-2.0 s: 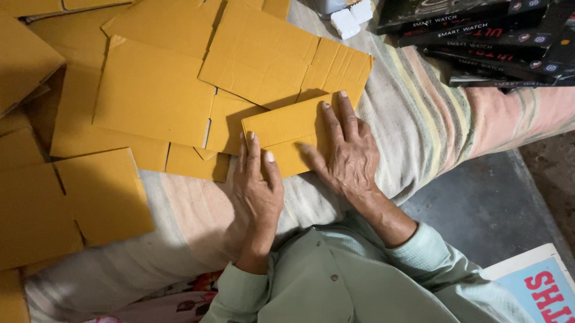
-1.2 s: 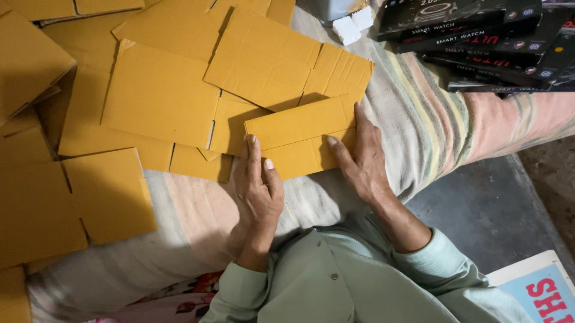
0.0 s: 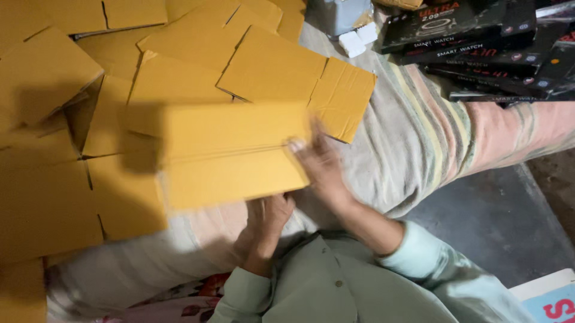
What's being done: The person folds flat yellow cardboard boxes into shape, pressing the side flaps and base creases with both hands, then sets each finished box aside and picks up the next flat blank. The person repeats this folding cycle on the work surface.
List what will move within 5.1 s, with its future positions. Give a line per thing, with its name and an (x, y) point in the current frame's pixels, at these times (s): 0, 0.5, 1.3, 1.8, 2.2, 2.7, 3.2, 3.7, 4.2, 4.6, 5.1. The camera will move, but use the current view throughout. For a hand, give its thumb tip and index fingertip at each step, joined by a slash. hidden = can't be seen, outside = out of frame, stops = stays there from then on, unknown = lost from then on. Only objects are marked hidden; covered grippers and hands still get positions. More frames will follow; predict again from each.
yellow cardboard box: (295, 79) (295, 79) (285, 79) (313, 144) (298, 144) (314, 137) (316, 136) (315, 134) (315, 129) (315, 138) (325, 134)
left hand: (292, 180)/(289, 166) (286, 175)/(286, 160) (290, 172)/(290, 158) (241, 175)/(203, 151) (232, 181)/(224, 135) (254, 190)/(213, 111) (287, 191)/(240, 123) (281, 193)/(243, 125) (302, 180)/(302, 159) (285, 156)/(241, 114) (259, 177)/(265, 121)
right hand: (294, 145)/(305, 114) (234, 237)/(221, 218) (357, 112)/(352, 95) (401, 121)/(402, 109) (360, 148)/(367, 100) (376, 155)/(398, 100) (375, 157)/(378, 116) (363, 158)/(353, 137) (359, 147)/(340, 109) (356, 122)/(371, 94) (267, 172)/(277, 119)

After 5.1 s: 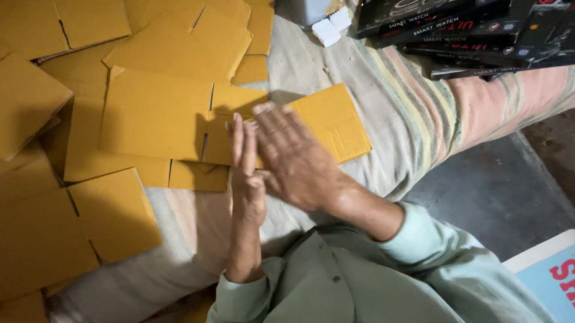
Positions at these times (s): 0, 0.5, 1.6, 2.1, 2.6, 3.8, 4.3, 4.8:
yellow cardboard box: (307, 130) (297, 139) (298, 134) (297, 136) (299, 137) (300, 143) (304, 140) (304, 139)
left hand: (245, 182)/(246, 123) (263, 157)/(246, 118) (278, 116)/(268, 117) (275, 124)/(268, 100) (275, 123)/(271, 117) (276, 163)/(256, 131) (304, 185)/(279, 137) (294, 172)/(284, 138)
right hand: (255, 175)/(258, 119) (327, 103)/(332, 66) (285, 115)/(290, 85) (287, 117)/(283, 96) (281, 121)/(282, 109) (333, 136)/(327, 96) (317, 166)/(302, 120) (306, 163)/(293, 126)

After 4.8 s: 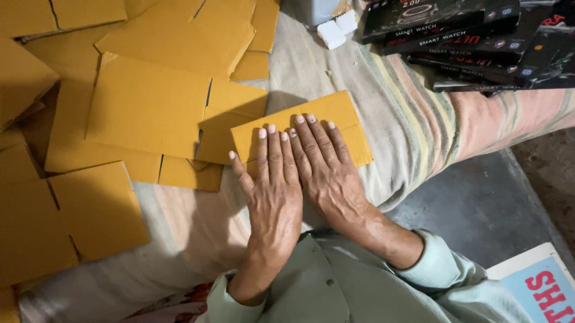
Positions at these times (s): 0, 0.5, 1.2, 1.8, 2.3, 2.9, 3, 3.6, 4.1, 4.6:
left hand: (289, 175)/(282, 139) (283, 176)/(276, 136) (287, 175)/(279, 134) (285, 136)/(272, 102) (285, 128)/(274, 119) (286, 124)/(278, 123) (285, 122)/(273, 123) (272, 116)/(250, 114) (304, 191)/(284, 142) (299, 173)/(298, 131)
right hand: (302, 167)/(292, 128) (313, 164)/(303, 122) (308, 173)/(295, 131) (288, 136)/(283, 101) (291, 132)/(294, 108) (285, 131)/(291, 111) (289, 123)/(299, 109) (292, 186)/(315, 110) (337, 162)/(312, 117) (321, 174)/(306, 119)

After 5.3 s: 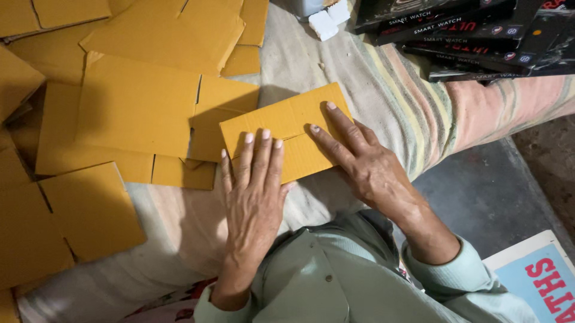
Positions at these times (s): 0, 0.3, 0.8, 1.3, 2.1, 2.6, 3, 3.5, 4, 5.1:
yellow cardboard box: (288, 135) (289, 134) (284, 139) (285, 137) (286, 141) (287, 141) (288, 141) (287, 142) (290, 140) (295, 124)
left hand: (294, 186)/(277, 139) (286, 162)/(265, 124) (258, 154)/(229, 120) (260, 146)/(235, 109) (267, 114)/(260, 120) (273, 120)/(265, 119) (271, 122)/(265, 119) (275, 115)/(265, 118) (283, 136)/(268, 100) (275, 163)/(238, 108)
right hand: (335, 164)/(312, 124) (295, 166)/(293, 121) (302, 134)/(311, 88) (308, 118)/(318, 75) (275, 114)/(289, 106) (275, 115)/(291, 108) (271, 126)/(282, 107) (284, 115)/(297, 110) (294, 113)/(300, 87) (329, 151)/(324, 101)

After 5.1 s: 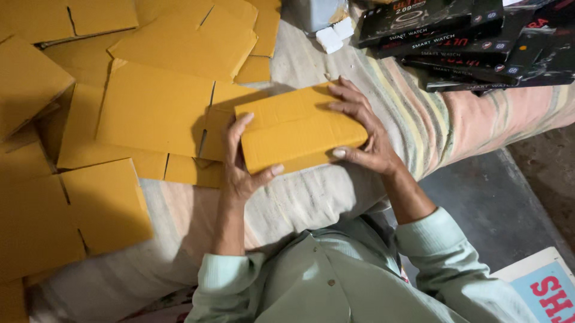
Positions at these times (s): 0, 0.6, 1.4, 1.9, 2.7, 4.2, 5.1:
yellow cardboard box: (301, 128) (296, 145) (291, 135) (290, 129) (294, 127) (294, 134) (305, 135)
left hand: (281, 164)/(249, 112) (217, 142)/(247, 134) (241, 147)/(235, 124) (250, 156)/(229, 135) (266, 156)/(258, 114) (223, 165)/(223, 126) (304, 122)/(289, 95)
right hand: (333, 154)/(329, 107) (339, 176)/(350, 94) (338, 88)/(329, 82) (319, 118)/(313, 95) (324, 104)/(342, 94) (224, 147)/(236, 101) (307, 115)/(321, 81)

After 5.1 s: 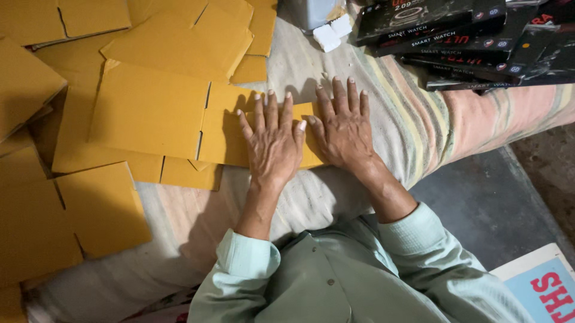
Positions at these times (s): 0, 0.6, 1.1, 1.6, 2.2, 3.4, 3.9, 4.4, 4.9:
yellow cardboard box: (304, 135) (304, 137) (299, 137) (303, 136) (292, 146) stops
left hand: (302, 122)/(286, 94) (320, 105)/(304, 83) (264, 117)/(245, 94) (316, 98)/(306, 100) (278, 115)/(269, 122) (264, 115)/(260, 122) (263, 112)/(259, 118) (268, 115)/(262, 121) (263, 115)/(258, 123)
right hand: (305, 115)/(319, 80) (314, 106)/(323, 77) (315, 109)/(322, 81) (316, 109)/(318, 82) (295, 115)/(305, 98) (290, 108)/(301, 105) (260, 124)/(271, 116) (307, 109)/(318, 103) (288, 118)/(297, 108)

